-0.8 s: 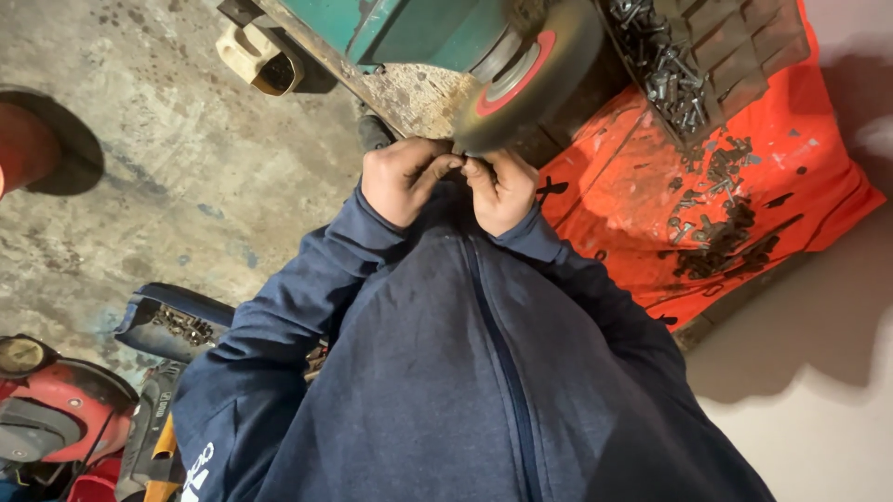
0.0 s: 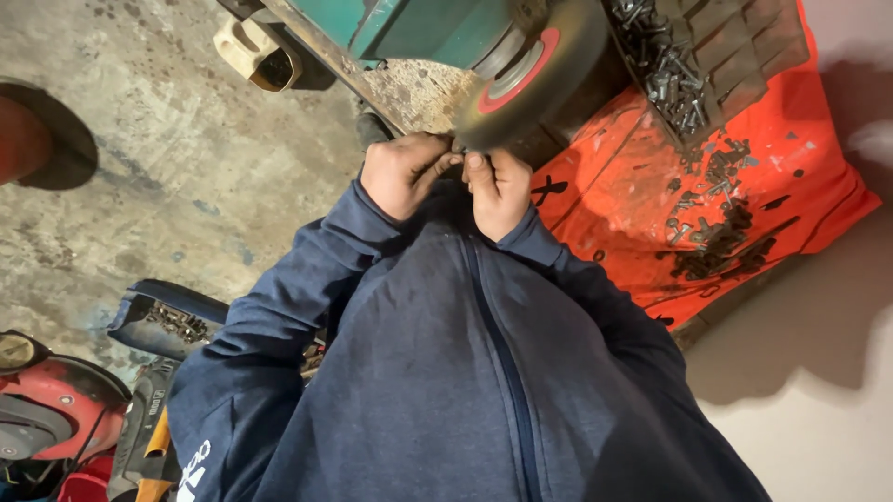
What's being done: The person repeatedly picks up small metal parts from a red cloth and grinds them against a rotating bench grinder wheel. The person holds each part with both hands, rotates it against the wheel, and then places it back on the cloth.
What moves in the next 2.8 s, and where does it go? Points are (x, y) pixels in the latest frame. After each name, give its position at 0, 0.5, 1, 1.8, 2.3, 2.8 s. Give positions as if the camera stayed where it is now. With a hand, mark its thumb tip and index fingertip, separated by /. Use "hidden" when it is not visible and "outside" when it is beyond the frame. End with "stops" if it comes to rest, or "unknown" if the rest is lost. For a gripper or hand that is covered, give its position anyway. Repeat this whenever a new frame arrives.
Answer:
right hand: (473, 153)/(470, 171) (476, 152)/(464, 162) (480, 145)/(467, 160) (475, 152)/(470, 155) (479, 142)/(455, 151) (478, 149)/(460, 165)

